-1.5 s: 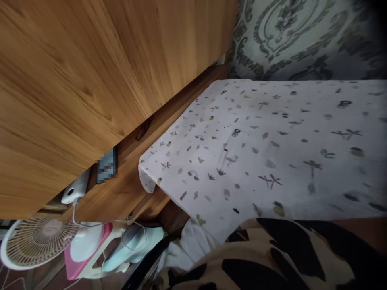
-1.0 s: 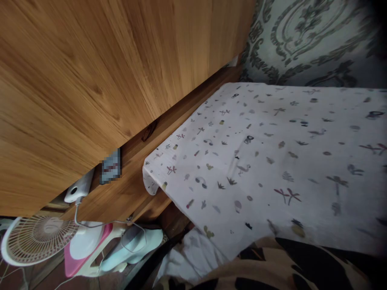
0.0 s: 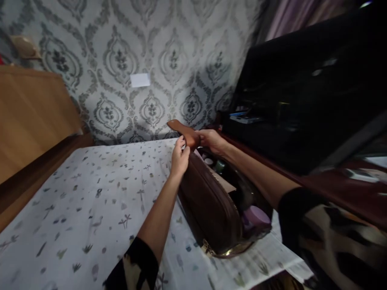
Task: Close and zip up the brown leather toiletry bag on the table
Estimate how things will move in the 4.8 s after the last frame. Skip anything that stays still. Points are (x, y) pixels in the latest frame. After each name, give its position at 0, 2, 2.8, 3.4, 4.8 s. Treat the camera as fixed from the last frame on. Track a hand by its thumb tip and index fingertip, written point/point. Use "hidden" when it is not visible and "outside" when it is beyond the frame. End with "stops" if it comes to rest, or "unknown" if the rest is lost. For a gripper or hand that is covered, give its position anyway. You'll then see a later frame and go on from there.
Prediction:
brown leather toiletry bag: (219, 201) (218, 202) (225, 200) (234, 208) (242, 201)

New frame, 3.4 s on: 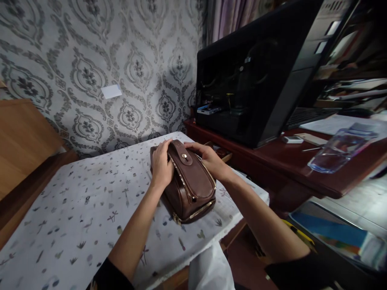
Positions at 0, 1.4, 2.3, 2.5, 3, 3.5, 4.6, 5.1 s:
brown leather toiletry bag: (186, 182) (187, 175) (187, 175) (187, 175) (185, 175) (183, 178) (179, 184) (179, 184)
left hand: (171, 155)/(174, 139) (193, 194)/(202, 173) (201, 197)/(205, 178) (201, 196)/(204, 179) (203, 196)/(204, 180) (203, 197)/(203, 179) (159, 142)/(154, 149) (161, 141)/(156, 144)
right hand: (182, 160)/(179, 150) (214, 188)/(202, 164) (215, 184)/(202, 166) (213, 183)/(206, 161) (185, 157)/(184, 145) (158, 159)/(167, 142) (158, 158)/(161, 144) (158, 158)/(161, 143)

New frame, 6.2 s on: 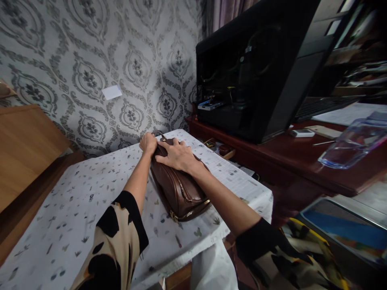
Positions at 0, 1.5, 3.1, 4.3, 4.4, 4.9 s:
left hand: (153, 135)/(153, 137) (165, 135)/(161, 135) unknown

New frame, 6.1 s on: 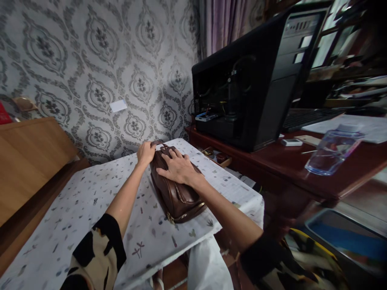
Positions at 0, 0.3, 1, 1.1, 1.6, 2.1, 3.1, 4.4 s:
left hand: (154, 145)/(154, 147) (158, 143)/(158, 145) (167, 144)/(165, 145) (167, 143)/(165, 145) (163, 144)/(161, 148) (157, 148)/(154, 151) (166, 145)/(165, 143) (158, 151)/(155, 152)
right hand: (156, 169)/(162, 154) (157, 169)/(162, 154) (158, 167)/(164, 159) (157, 167)/(164, 159) (157, 168)/(162, 158) (157, 168)/(161, 159) (158, 168)/(161, 159) (164, 170)/(166, 163)

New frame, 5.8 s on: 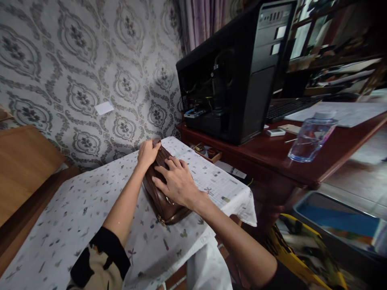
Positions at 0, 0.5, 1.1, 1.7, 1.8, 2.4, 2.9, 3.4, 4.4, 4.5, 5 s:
left hand: (159, 143)/(158, 147) (161, 144)/(158, 149) (147, 154)/(144, 156) (149, 153)/(148, 156) (152, 153)/(152, 153) (162, 147)/(158, 152) (155, 157)/(154, 154) (150, 165)/(153, 156) (153, 169)/(154, 157) (152, 166)/(153, 157) (147, 156)/(145, 162)
right hand: (153, 177)/(156, 170) (153, 178)/(156, 170) (153, 178)/(154, 168) (153, 179)/(155, 167) (154, 179)/(158, 165) (155, 180)/(161, 168) (157, 180)/(161, 166) (166, 171)/(162, 163) (154, 179)/(157, 169) (152, 184)/(156, 172) (153, 185)/(156, 175)

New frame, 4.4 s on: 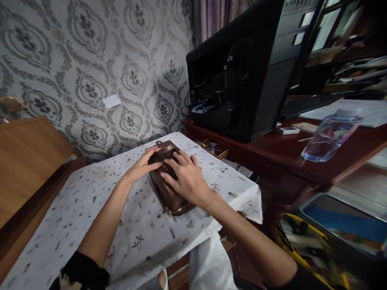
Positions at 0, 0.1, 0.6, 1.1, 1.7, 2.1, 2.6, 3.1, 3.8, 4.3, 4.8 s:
left hand: (161, 162)/(162, 150) (160, 159)/(161, 150) (155, 149)/(153, 155) (159, 152)/(157, 154) (171, 141)/(168, 147) (176, 144)/(171, 150) (160, 154)/(159, 156) (161, 164)/(162, 155) (156, 152)/(156, 157) (159, 156)/(158, 162) (169, 150)/(167, 148)
right hand: (163, 171)/(165, 162) (161, 176)/(164, 165) (161, 177)/(164, 167) (163, 178)/(166, 166) (168, 177)/(172, 162) (167, 177)/(172, 162) (169, 176)/(172, 161) (174, 173)/(172, 159) (168, 181)/(166, 172) (169, 181)/(166, 173) (172, 183)/(174, 167)

